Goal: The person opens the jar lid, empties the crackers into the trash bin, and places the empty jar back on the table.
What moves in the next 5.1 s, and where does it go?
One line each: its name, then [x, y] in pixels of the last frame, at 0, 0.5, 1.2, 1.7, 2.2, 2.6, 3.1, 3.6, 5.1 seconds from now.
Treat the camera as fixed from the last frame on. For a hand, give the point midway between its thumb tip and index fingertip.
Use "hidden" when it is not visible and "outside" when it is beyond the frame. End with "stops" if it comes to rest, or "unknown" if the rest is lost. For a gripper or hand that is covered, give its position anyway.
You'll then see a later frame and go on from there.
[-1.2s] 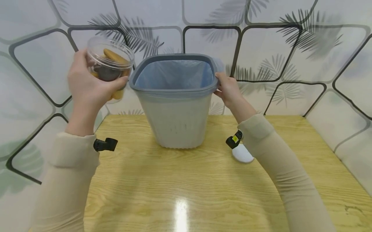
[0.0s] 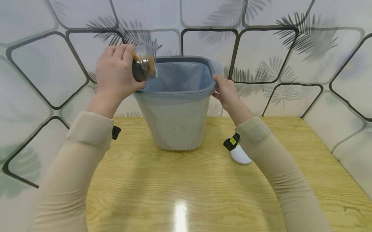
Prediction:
clear plastic jar: [131, 65] [132, 66] [135, 67] [139, 68] [141, 67] [144, 68] [144, 68] [138, 68] [122, 63]
bunch of golden and dark crackers: [141, 68] [143, 71] [150, 76] [153, 81] [155, 83] hidden hidden hidden hidden
left hand: [138, 65] [142, 69] [146, 71] [150, 74] [150, 68] [150, 67] [150, 67] [147, 71] [123, 62]

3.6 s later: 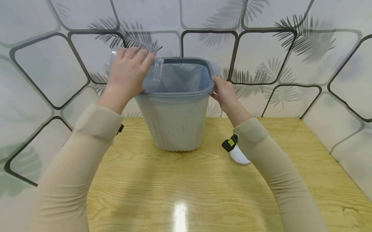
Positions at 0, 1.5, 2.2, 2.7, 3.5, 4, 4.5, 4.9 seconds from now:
clear plastic jar: [138, 68] [123, 64] [114, 102] [132, 131] [148, 147] [161, 152] [179, 157] [193, 158]
left hand: [148, 71] [124, 63] [115, 100] [131, 128] [147, 144] [161, 150] [178, 155] [192, 156]

